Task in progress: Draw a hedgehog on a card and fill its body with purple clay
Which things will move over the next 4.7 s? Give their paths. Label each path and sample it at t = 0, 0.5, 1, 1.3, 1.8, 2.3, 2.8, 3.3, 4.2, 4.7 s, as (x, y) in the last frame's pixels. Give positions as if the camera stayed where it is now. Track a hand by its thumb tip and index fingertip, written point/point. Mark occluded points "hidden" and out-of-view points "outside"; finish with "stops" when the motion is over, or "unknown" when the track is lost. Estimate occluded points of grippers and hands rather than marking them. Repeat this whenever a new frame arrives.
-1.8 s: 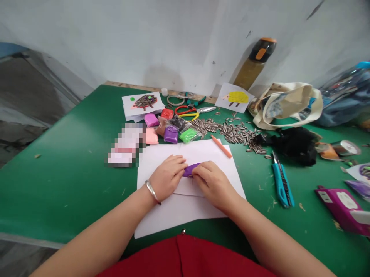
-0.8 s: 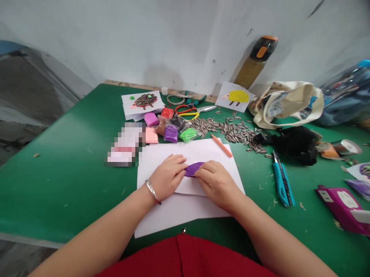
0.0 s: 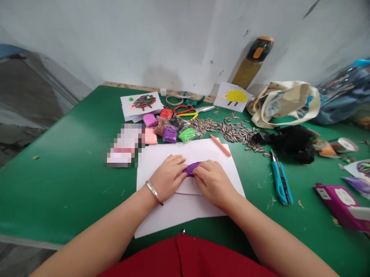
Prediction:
right hand: (197, 173)/(194, 177) (195, 175)/(191, 178) (196, 175)/(192, 178) (195, 174)/(192, 178) (192, 175)/(189, 177) (191, 173)/(189, 176) (195, 171)/(192, 175) (192, 177)/(193, 184) (189, 171)/(190, 177) (195, 168)/(196, 175)

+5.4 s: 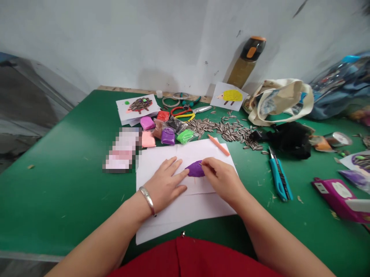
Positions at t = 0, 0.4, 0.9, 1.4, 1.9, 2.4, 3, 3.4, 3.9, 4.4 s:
left hand: (184, 186)/(189, 171) (186, 189)/(190, 174) (186, 191)/(191, 172) (187, 191)/(192, 171) (190, 192)/(194, 171) (188, 189)/(192, 169) (191, 186)/(192, 166) (192, 187)/(195, 169) stops
right hand: (205, 166)/(201, 168) (206, 166)/(203, 168) (206, 167)/(203, 169) (205, 168)/(202, 172) (210, 164)/(207, 168) (212, 162)/(208, 164) (209, 165)/(205, 168) (206, 168)/(202, 173) stops

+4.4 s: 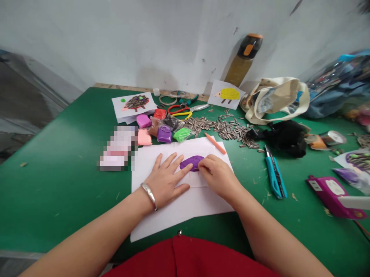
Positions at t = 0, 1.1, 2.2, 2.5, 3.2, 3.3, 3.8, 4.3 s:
left hand: (187, 185)/(191, 166) (187, 184)/(188, 163) stops
right hand: (202, 166)/(199, 172) (203, 168)/(200, 173) (196, 169)/(193, 174) (199, 164)/(195, 169) (207, 156)/(203, 160) (203, 154)/(199, 159) (201, 152)/(196, 158) (201, 151)/(197, 156)

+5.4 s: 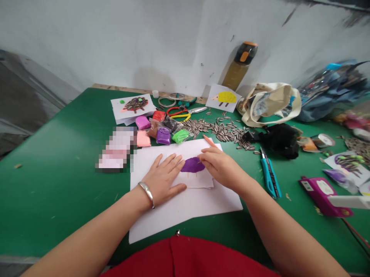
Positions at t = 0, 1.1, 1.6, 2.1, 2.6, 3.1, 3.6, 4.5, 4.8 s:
right hand: (204, 159)/(199, 164) (198, 164)/(193, 167) (206, 163)/(201, 168) (207, 166)/(201, 170) (207, 171)/(201, 175) (206, 171)/(201, 175) (201, 175)/(198, 179) (207, 165)/(201, 169) (205, 174)/(199, 178)

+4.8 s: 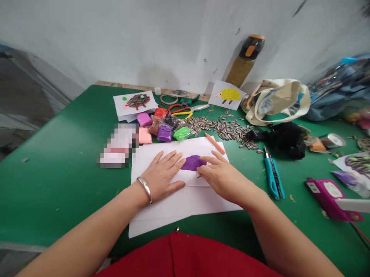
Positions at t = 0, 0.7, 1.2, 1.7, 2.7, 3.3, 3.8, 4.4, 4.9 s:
right hand: (205, 173)/(200, 177) (199, 171)/(194, 175) (204, 157)/(199, 160) (198, 157)/(192, 160) (204, 164)/(200, 167) (206, 167)/(200, 170) (205, 167)/(200, 171) (208, 166)/(204, 172) (210, 165)/(205, 171)

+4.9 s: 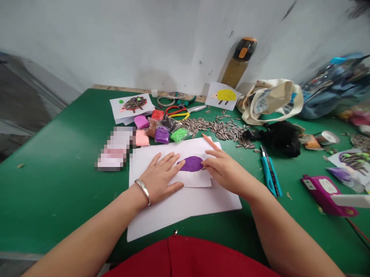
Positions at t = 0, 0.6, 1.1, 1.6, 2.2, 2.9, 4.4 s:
left hand: (183, 183)/(185, 162) (183, 183)/(184, 158) (182, 183)/(180, 160) (179, 178)/(179, 161) (178, 179)/(178, 162) (178, 179)/(178, 162) (176, 176)/(180, 168)
right hand: (208, 166)/(203, 171) (202, 170)/(198, 175) (191, 174)/(186, 178) (191, 166)/(189, 171) (182, 166)/(184, 172) (182, 167)/(183, 171) (202, 160)/(204, 167)

